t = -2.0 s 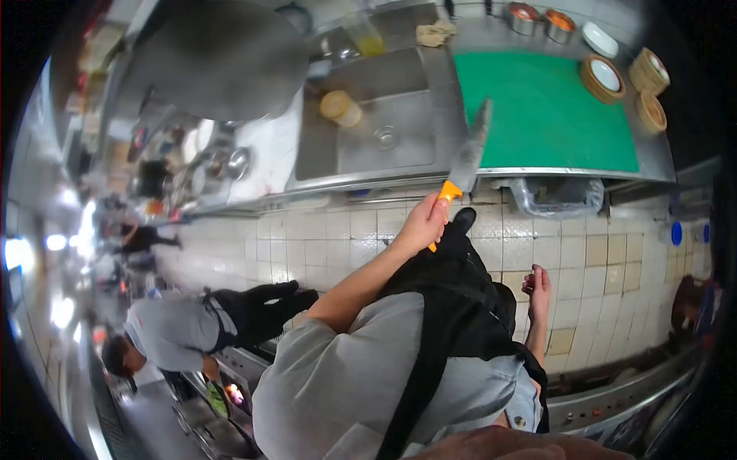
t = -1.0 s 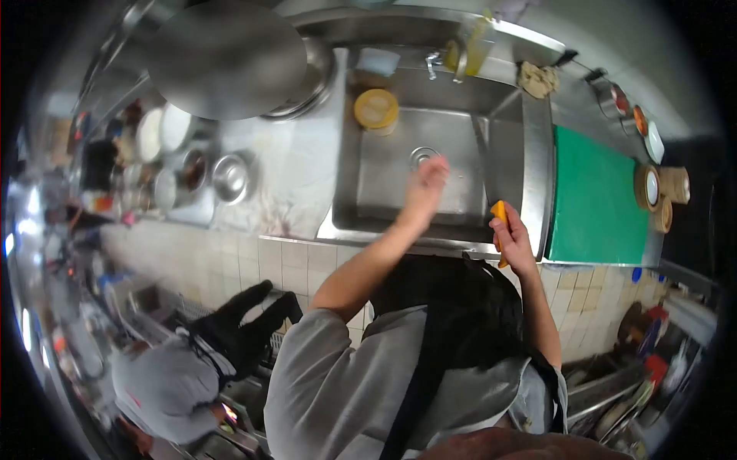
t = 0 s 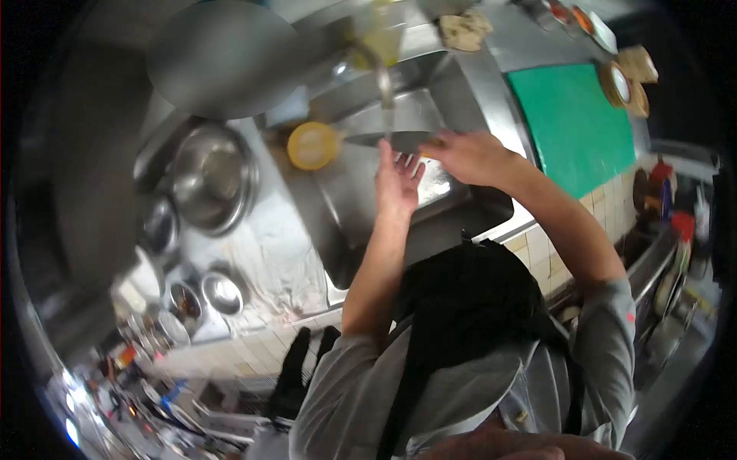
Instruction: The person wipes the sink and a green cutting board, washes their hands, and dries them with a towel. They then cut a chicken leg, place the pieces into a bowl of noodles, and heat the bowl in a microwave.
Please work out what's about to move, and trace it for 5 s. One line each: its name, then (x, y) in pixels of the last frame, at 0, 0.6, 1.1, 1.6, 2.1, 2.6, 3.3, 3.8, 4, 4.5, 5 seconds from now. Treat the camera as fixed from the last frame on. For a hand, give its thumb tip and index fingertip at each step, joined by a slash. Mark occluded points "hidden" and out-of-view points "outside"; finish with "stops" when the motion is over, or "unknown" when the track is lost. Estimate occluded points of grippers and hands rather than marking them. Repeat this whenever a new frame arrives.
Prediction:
knife with orange handle: (405, 141) (389, 128) (456, 176) (533, 213) (528, 207) (532, 190) (598, 166) (540, 10) outside (523, 1) (523, 1)
left hand: (381, 154)/(394, 156) (351, 111)/(359, 113) (390, 126)/(390, 117) (364, 88)/(363, 90) (347, 80)/(359, 76) (352, 108)/(352, 113) (630, 244)/(624, 242) (605, 64)/(597, 43) (578, 18)/(563, 2) (667, 74)/(674, 65) (673, 181)/(684, 185)
right hand: (445, 161)/(427, 148) (462, 179)/(457, 168) (514, 231)/(512, 227) (541, 243)/(548, 227) (543, 254)/(551, 239) (560, 266)/(565, 251) (617, 276)/(631, 255) (591, 289)/(587, 283) (589, 262)/(589, 255) (584, 273)/(581, 269) (569, 311)/(567, 309)

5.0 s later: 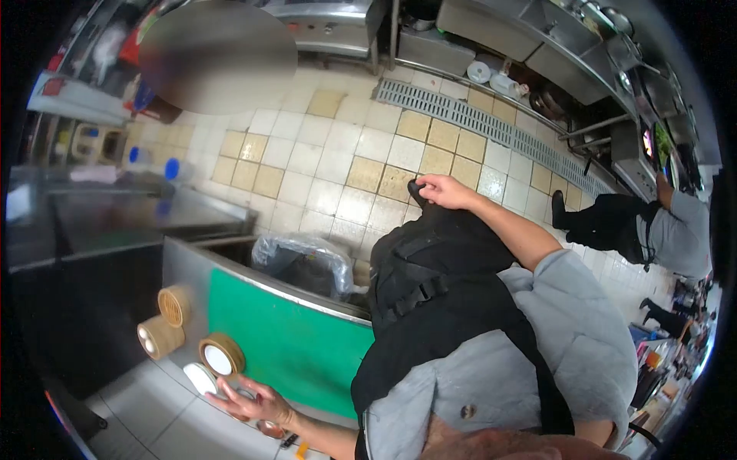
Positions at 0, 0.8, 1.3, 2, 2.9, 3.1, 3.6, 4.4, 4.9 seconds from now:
left hand: (237, 381)/(216, 383) (339, 273)/(344, 270) (284, 222)/(286, 218) (266, 123)/(271, 121) (361, 136)/(368, 134) (379, 128)/(386, 128) (466, 112)/(468, 113) (468, 137)/(470, 140) (445, 131)/(450, 139)
right hand: (422, 195)/(417, 186) (448, 109)/(446, 115) (411, 103)/(412, 109) (417, 143)/(423, 145) (474, 289)/(466, 288) (470, 280)/(465, 280) (480, 265)/(477, 268) (442, 280)/(437, 279) (441, 284)/(436, 282)

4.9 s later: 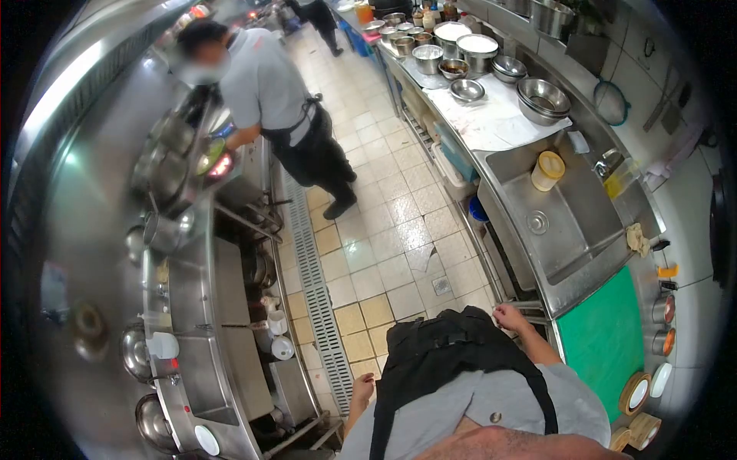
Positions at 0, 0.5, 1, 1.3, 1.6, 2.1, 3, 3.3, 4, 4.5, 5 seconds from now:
left hand: (371, 379)/(374, 371) (365, 374)/(364, 370) (367, 378)/(366, 374) (368, 379)/(366, 375) (370, 374)/(368, 368) (351, 355)/(352, 352) (380, 297)/(382, 291) (364, 320)/(366, 315) (378, 372)/(376, 370) (379, 363)/(378, 360) (368, 354)/(367, 351)
right hand: (495, 312)/(495, 315) (491, 315)/(492, 317) (491, 317)/(492, 315) (490, 320)/(492, 317) (492, 322)/(494, 320) (496, 319)/(498, 319) (477, 376)/(481, 374) (485, 360)/(486, 359) (489, 288)/(488, 283) (504, 317)/(505, 315) (495, 332)/(496, 329)

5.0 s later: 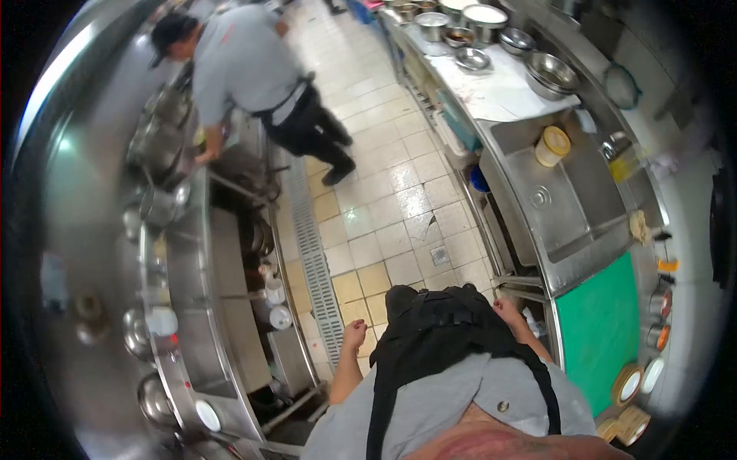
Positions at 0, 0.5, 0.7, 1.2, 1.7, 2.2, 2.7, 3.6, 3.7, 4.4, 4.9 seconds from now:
left hand: (365, 325)/(363, 321) (364, 361)/(364, 358) (367, 372)/(366, 370) (375, 384)/(377, 382) (367, 349)/(367, 344) (370, 318)/(371, 314) (375, 328)/(372, 323) (376, 360)/(373, 356) (374, 359)/(372, 353) (463, 228)/(463, 206) (585, 222)/(593, 195)
right hand: (493, 307)/(494, 304) (472, 289)/(471, 285) (458, 278)/(457, 274) (436, 273)/(435, 268) (480, 291)/(481, 288) (498, 317)/(499, 316) (497, 298)/(497, 298) (466, 273)/(466, 268) (457, 271)/(458, 266) (491, 304)/(492, 302) (527, 263)/(529, 258)

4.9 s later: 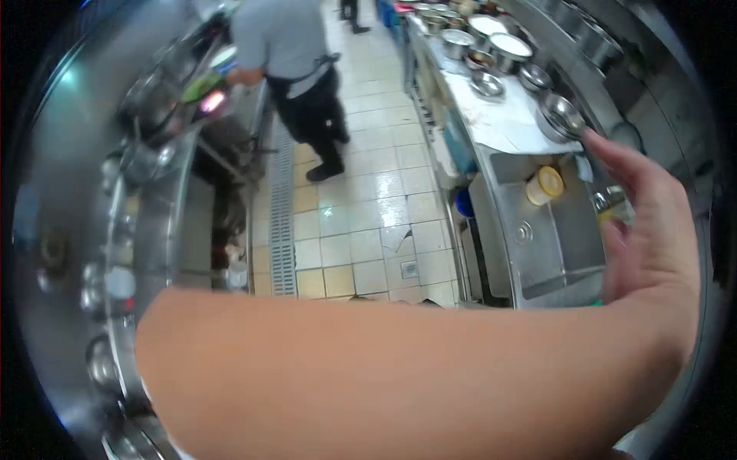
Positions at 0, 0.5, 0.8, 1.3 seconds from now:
left hand: (609, 271)/(620, 247) (470, 188)/(487, 149) (337, 281)/(338, 280) (324, 369)/(321, 364)
right hand: (504, 296)/(506, 291) (459, 307)/(462, 301) (459, 322)/(459, 321) (440, 312)/(442, 305)

